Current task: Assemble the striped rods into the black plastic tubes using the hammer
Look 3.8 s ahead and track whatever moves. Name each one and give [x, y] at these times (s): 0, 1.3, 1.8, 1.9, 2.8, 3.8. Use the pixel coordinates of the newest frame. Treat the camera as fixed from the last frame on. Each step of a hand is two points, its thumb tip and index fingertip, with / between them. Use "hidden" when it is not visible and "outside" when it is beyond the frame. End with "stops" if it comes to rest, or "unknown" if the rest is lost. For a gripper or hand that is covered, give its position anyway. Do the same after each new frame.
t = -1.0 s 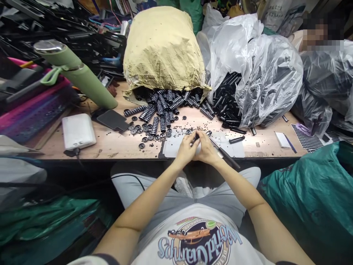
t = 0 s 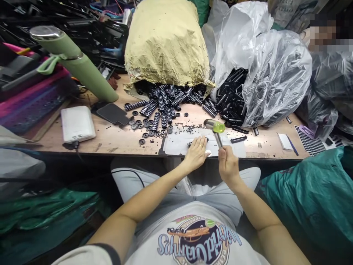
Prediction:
small hammer with yellow-green tip: [219, 141] [217, 143] [208, 135] [208, 135] [208, 135] [230, 142]
striped rod: hidden hidden [193, 125] [196, 129] [199, 144] [201, 140]
black plastic tube: hidden hidden [214, 115] [203, 124] [203, 142] [205, 140]
right hand: [218, 150]/[215, 153] [221, 138]/[223, 138] [212, 118]/[212, 118] [206, 127]/[207, 126] [196, 158]/[204, 127] [228, 148]/[226, 151]

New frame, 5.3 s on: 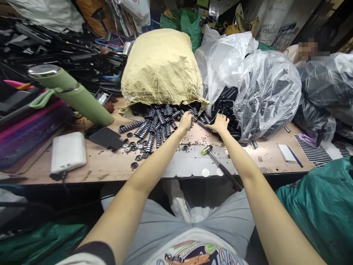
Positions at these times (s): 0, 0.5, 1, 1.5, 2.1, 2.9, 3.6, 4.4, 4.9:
striped rod: [190, 116] [192, 144] [186, 141] [191, 138] [190, 141] [195, 150] [194, 167] stops
black plastic tube: hidden [214, 118] [207, 120] [208, 124] [207, 149] [206, 150] [198, 166] stops
left hand: [193, 114]/[194, 113] [195, 132]/[198, 132] [194, 140]/[192, 139] [194, 140]/[194, 134] [193, 145]/[189, 145] [203, 150]/[200, 153] [198, 152]/[200, 156] [204, 152]/[203, 159] [203, 153]/[203, 160]
right hand: [206, 124]/[218, 115] [208, 125]/[216, 113] [214, 121]/[213, 119] [206, 130]/[205, 131] [202, 154]/[202, 141] [196, 162]/[208, 136] [195, 183]/[199, 150] stops

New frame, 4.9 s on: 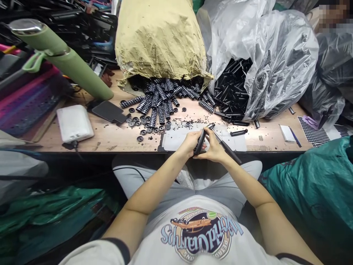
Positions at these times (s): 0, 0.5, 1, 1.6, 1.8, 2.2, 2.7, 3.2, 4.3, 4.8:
small hammer with yellow-green tip: [224, 145] [224, 145] [218, 142] [208, 137] [219, 137] [219, 134] [219, 134] [219, 134] hidden hidden
striped rod: [199, 144] [200, 137] [199, 137] [199, 136] [208, 156] hidden hidden hidden hidden hidden
black plastic tube: [201, 142] [202, 135] [203, 135] [203, 135] [212, 155] hidden hidden hidden hidden hidden
black plastic tube: hidden hidden hidden hidden hidden [227, 131] [218, 136] [228, 135] [205, 138] [204, 138]
striped rod: hidden hidden hidden hidden hidden hidden hidden [204, 102] [201, 139] [200, 140]
left hand: [205, 129]/[204, 136] [200, 141]/[202, 132] [197, 140]/[202, 135] [202, 140]/[205, 134] [207, 157]/[213, 154] [217, 144]/[217, 140] [212, 136]/[212, 128] [207, 106]/[206, 104] [207, 124]/[208, 126] [206, 124]/[208, 130]
right hand: [195, 157]/[202, 128] [202, 146]/[208, 129] [223, 145]/[222, 149] [212, 142]/[213, 146] [227, 134]/[227, 134] [233, 122]/[232, 124] [224, 130]/[215, 132] [220, 138]/[233, 127] [198, 154]/[208, 122] [196, 153]/[206, 124]

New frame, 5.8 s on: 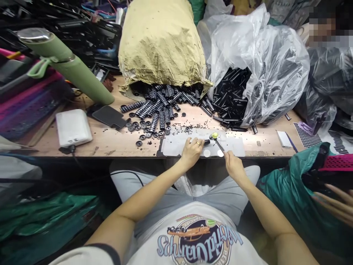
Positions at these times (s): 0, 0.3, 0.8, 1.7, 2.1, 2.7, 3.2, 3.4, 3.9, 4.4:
small hammer with yellow-green tip: [222, 149] [202, 153] [218, 135] [221, 139] [224, 142] stops
striped rod: hidden hidden hidden [195, 119] [194, 127] [190, 117] [206, 129] [204, 133] [197, 135] [192, 137]
black plastic tube: hidden hidden hidden [205, 125] [196, 112] [198, 112] [213, 120] [214, 124] [209, 143] [210, 147]
left hand: [204, 147]/[206, 140] [209, 152]/[210, 140] [210, 148]/[210, 145] [204, 121]/[200, 122] [200, 128]/[199, 128] [192, 114]/[192, 114] [205, 126]/[207, 123] [207, 134]/[208, 130] [192, 141]/[192, 135] [189, 122]/[194, 123]
right hand: [225, 153]/[225, 158] [209, 156]/[210, 160] [222, 140]/[224, 144] [207, 119]/[206, 119] [205, 133]/[204, 125] [208, 134]/[208, 131] [224, 121]/[209, 125] [221, 120]/[206, 127] [204, 154]/[211, 129] [204, 158]/[213, 133]

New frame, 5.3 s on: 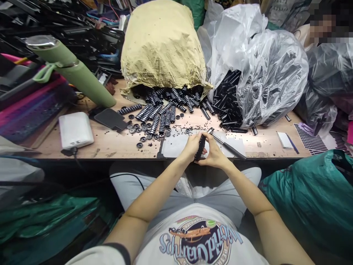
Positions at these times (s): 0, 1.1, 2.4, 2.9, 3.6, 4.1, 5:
small hammer with yellow-green tip: [226, 145] [221, 145] [206, 139] stops
striped rod: hidden hidden hidden [193, 137] [194, 136] [196, 145] [195, 142]
black plastic tube: [206, 113] [206, 113] [201, 112] [202, 133] [206, 143] [199, 145] [197, 139]
left hand: [203, 128]/[204, 139] [202, 148]/[205, 141] unknown
right hand: [197, 161]/[201, 132] [224, 151]/[225, 158] [203, 119]/[202, 119] [198, 145]/[202, 116] [199, 157]/[210, 126] [196, 162]/[201, 128] [203, 151]/[207, 137]

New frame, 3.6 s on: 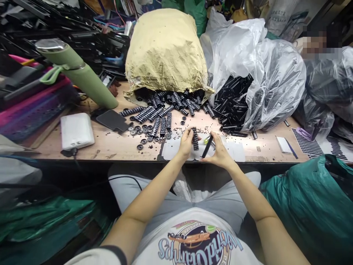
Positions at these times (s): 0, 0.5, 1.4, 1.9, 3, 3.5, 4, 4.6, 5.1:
small hammer with yellow-green tip: [212, 144] [212, 144] [212, 144] [219, 153] [219, 148] stops
striped rod: [195, 139] [197, 149] [195, 145] [201, 146] hidden hidden hidden hidden hidden
black plastic tube: [207, 146] [201, 148] [198, 143] [206, 145] hidden hidden hidden hidden hidden
striped rod: hidden hidden hidden hidden hidden [196, 121] [198, 134] [198, 147] [197, 145]
black plastic tube: hidden hidden hidden hidden [222, 118] [205, 126] stops
black plastic tube: hidden hidden hidden hidden hidden hidden [212, 130] [201, 145] [200, 143]
left hand: [195, 129]/[196, 128] [198, 133]/[202, 135] [195, 149]/[200, 141] [202, 149]/[207, 145] unknown
right hand: [200, 160]/[211, 130] [197, 165]/[203, 131] [204, 154]/[207, 140] [224, 153]/[224, 158] [220, 121]/[220, 119] [209, 123]/[208, 124] [205, 133]/[211, 123] [198, 159]/[200, 129] [198, 153]/[201, 134]

